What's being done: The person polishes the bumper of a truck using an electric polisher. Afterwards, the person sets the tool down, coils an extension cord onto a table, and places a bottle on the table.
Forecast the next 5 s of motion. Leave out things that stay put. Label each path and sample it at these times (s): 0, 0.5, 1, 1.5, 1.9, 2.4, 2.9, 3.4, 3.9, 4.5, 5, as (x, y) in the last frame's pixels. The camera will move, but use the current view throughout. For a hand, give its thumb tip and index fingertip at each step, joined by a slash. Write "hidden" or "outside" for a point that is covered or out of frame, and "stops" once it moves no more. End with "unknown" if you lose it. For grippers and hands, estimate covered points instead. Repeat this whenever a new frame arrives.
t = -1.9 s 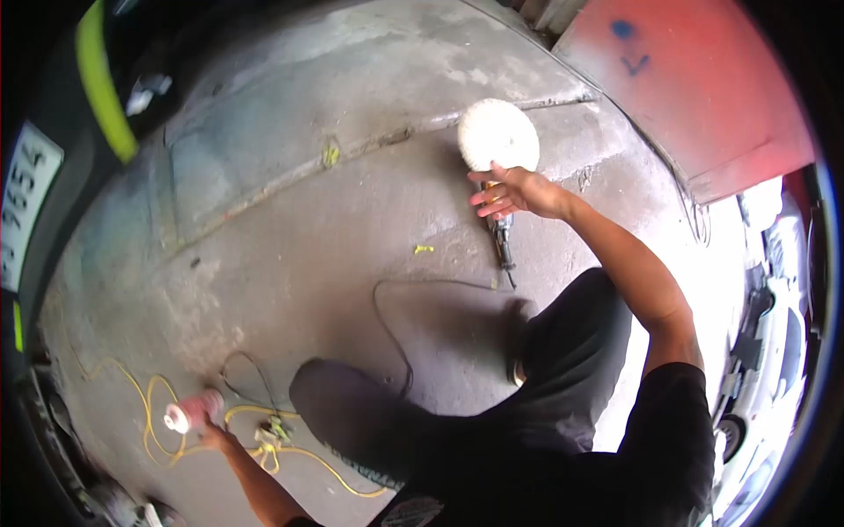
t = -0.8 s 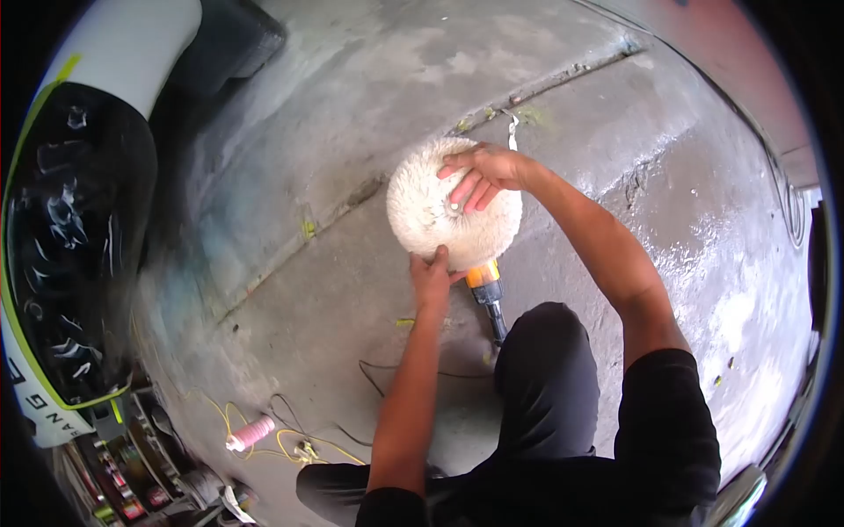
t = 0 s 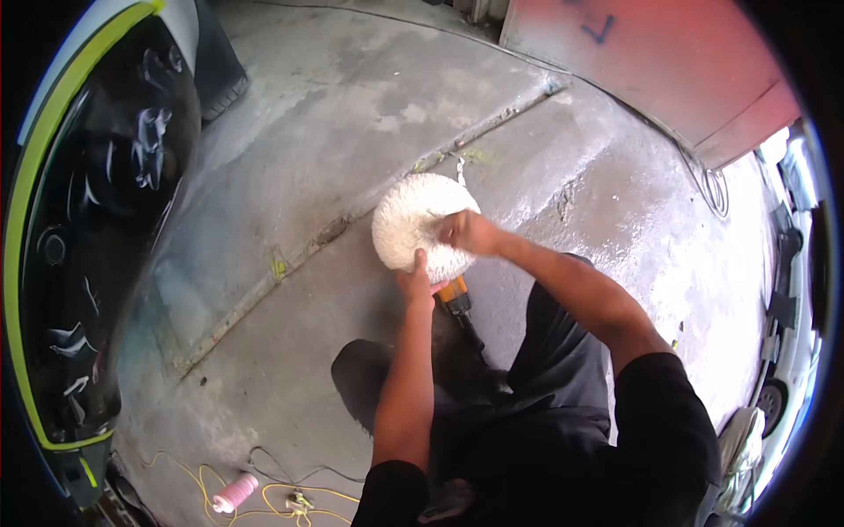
orange electric polisher with white wool pad: (444, 274) (441, 268) (436, 242) (450, 202) (458, 240) (496, 97) (437, 84) (430, 52) (443, 13) outside outside
left hand: (424, 245)/(409, 248) (420, 244)/(403, 247) (457, 272)/(440, 264) (444, 268)/(429, 272) (468, 283)/(417, 289) (528, 149)/(447, 168) (456, 146)/(395, 169) (446, 121)/(397, 136) (446, 91)/(392, 105) (443, 66)/(394, 77) (441, 61)/(394, 70)
right hand: (446, 230)/(430, 210) (436, 201)/(438, 172) (410, 206)/(403, 185) (446, 202)/(403, 182) (527, 252)/(476, 260) (499, 247)/(488, 240) (465, 243)/(460, 240) (458, 223)/(452, 224) (468, 195)/(465, 195) (472, 163)/(466, 166) (474, 156)/(469, 157)

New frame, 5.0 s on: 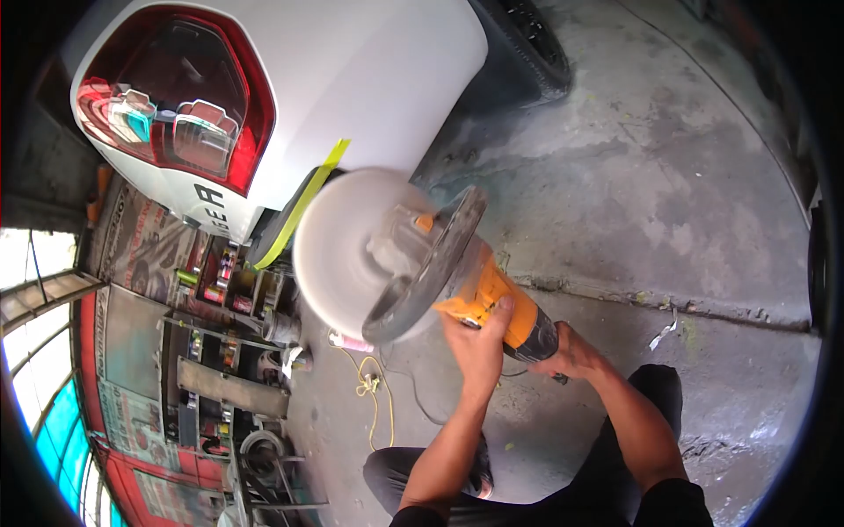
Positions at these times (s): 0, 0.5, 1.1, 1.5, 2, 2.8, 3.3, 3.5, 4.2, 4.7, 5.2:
orange electric polisher with white wool pad: (438, 271) (437, 261) (439, 256) (422, 310) (405, 318) (419, 288) (414, 285) (430, 296) (381, 315) (433, 315) (431, 302)
left hand: (506, 293)/(469, 278) (506, 283)/(470, 268) (504, 288)/(469, 270) (481, 339)/(448, 317) (461, 349)/(425, 325) (475, 328)/(436, 303) (472, 329)/(428, 300) (472, 340)/(433, 313) (440, 352)/(395, 316) (465, 349)/(429, 334) (467, 340)/(431, 319)
right hand: (531, 363)/(541, 358) (535, 358)/(545, 351) (522, 371)/(533, 369) (486, 403)/(493, 401) (462, 413)/(473, 413) (468, 413)/(483, 415) (463, 414)/(478, 416) (448, 424)/(459, 425) (400, 428)/(403, 420) (432, 427)/(430, 422) (434, 420)/(430, 413)

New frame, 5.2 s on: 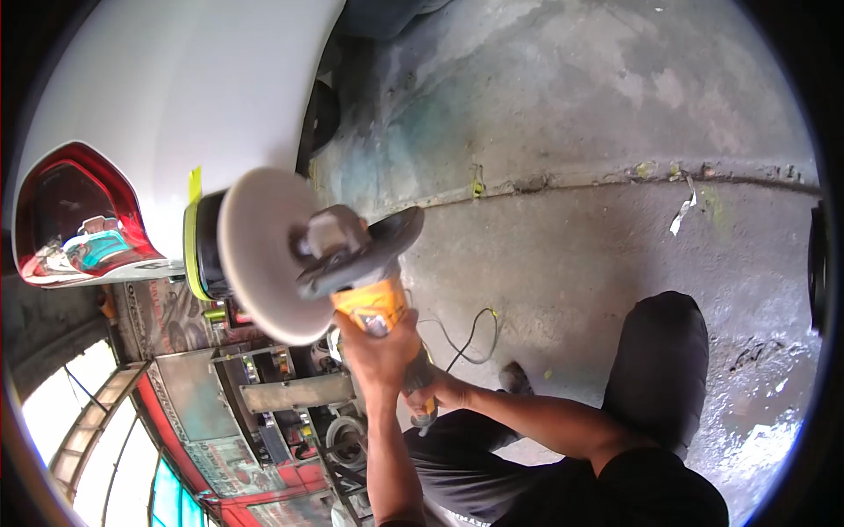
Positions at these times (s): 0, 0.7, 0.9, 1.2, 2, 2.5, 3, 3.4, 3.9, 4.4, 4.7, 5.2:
orange electric polisher with white wool pad: (359, 277) (383, 262) (378, 268) (370, 297) (379, 278) (371, 262) (343, 240) (356, 318) (283, 372) (292, 374) (263, 389) (244, 386)
left hand: (406, 310)/(362, 298) (425, 289)/(378, 284) (421, 297)/(377, 292) (415, 319)/(374, 314) (421, 304)/(375, 296) (416, 301)/(381, 296) (377, 300)/(349, 284) (372, 360)/(379, 334) (287, 403)/(290, 366) (288, 436)/(290, 399) (267, 421)/(271, 391) (245, 389)/(251, 368)
right hand: (412, 400)/(409, 392) (427, 379)/(430, 380) (428, 387)/(426, 382) (423, 400)/(424, 396) (426, 389)/(426, 390) (444, 382)/(440, 372) (459, 342)/(460, 330) (449, 355)/(455, 341) (374, 415)/(373, 391) (397, 472)/(394, 449) (346, 473)/(347, 442) (298, 436)/(312, 416)

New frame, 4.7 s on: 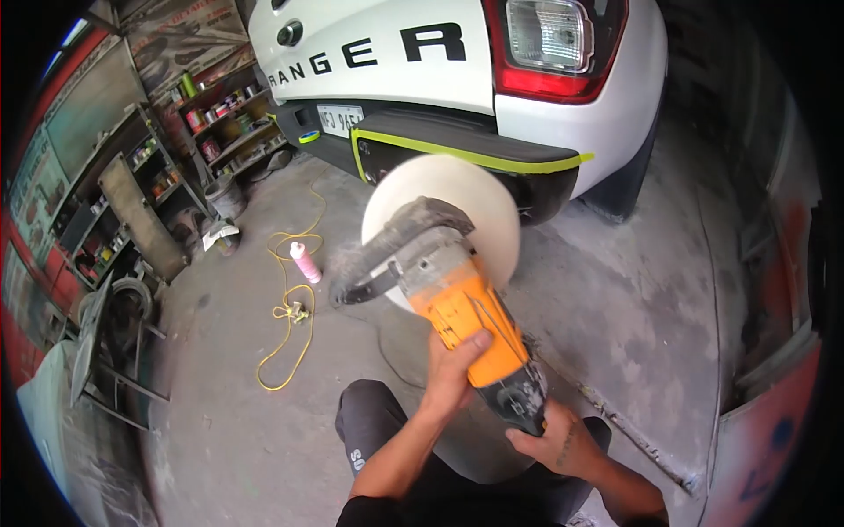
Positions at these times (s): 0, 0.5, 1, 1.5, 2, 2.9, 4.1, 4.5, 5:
orange electric polisher with white wool pad: (446, 283) (363, 231) (334, 205) (376, 223) (478, 258) (499, 319) (476, 309) (521, 317) (536, 320)
left hand: (487, 331)/(486, 305) (370, 239)/(385, 230) (335, 203)/(354, 195) (376, 215)/(394, 202) (474, 246)/(483, 228) (525, 347)/(532, 324) (503, 343)/(502, 317) (555, 367)/(557, 337) (571, 365)/(569, 341)
right hand: (510, 430)/(522, 403) (416, 360)/(440, 351) (374, 317)/(398, 315) (435, 368)/(465, 366) (559, 429)/(568, 422) (579, 420)/(588, 397) (540, 400)/(552, 382) (571, 418)/(583, 394) (570, 410)/(580, 387)

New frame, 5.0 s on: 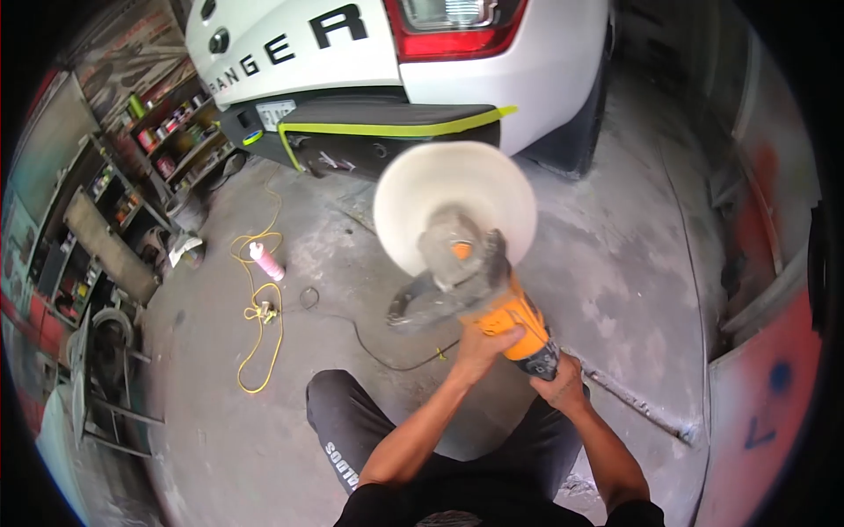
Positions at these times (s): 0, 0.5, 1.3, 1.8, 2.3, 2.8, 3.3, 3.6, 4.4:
orange electric polisher with white wool pad: (477, 283) (387, 282) (315, 237) (300, 222) (288, 212) (291, 217) (328, 238) (293, 235) (304, 242)
left hand: (517, 326)/(513, 302) (422, 306)/(417, 286) (321, 261)/(327, 250) (294, 253)/(296, 239) (279, 244)/(270, 222) (285, 248)/(284, 234) (311, 268)/(316, 253) (279, 258)/(289, 246) (295, 259)/(306, 244)
right hand: (531, 373)/(538, 348) (451, 352)/(459, 337) (348, 302)/(356, 288) (305, 282)/(316, 275) (282, 273)/(292, 261) (293, 279)/(302, 270) (320, 303)/(330, 298) (301, 315)/(310, 305) (328, 320)/(344, 310)

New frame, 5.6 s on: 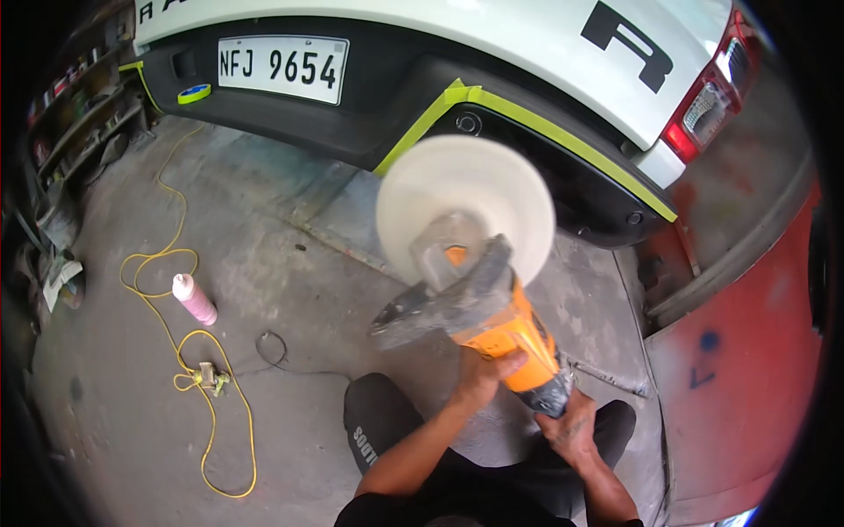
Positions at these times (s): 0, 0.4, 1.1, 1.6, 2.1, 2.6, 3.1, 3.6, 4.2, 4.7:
orange electric polisher with white wool pad: (481, 300) (453, 301) (450, 300) (476, 291) (424, 288) (404, 283) (405, 280) (416, 281) (427, 283) (470, 290)
left hand: (519, 351)/(517, 323) (489, 346)/(484, 318) (475, 341)/(477, 311) (518, 334)/(504, 315) (432, 309)/(445, 294) (406, 295)/(427, 281) (406, 289)/(429, 275) (416, 294)/(440, 280) (431, 301)/(459, 280) (475, 303)/(502, 291)
right hand: (540, 409)/(554, 385) (518, 401)/(534, 380) (522, 393)/(536, 373) (539, 389)/(553, 367) (491, 380)/(509, 351) (466, 375)/(479, 340) (463, 370)/(475, 335) (472, 373)/(484, 338) (503, 376)/(514, 338) (528, 386)/(542, 350)

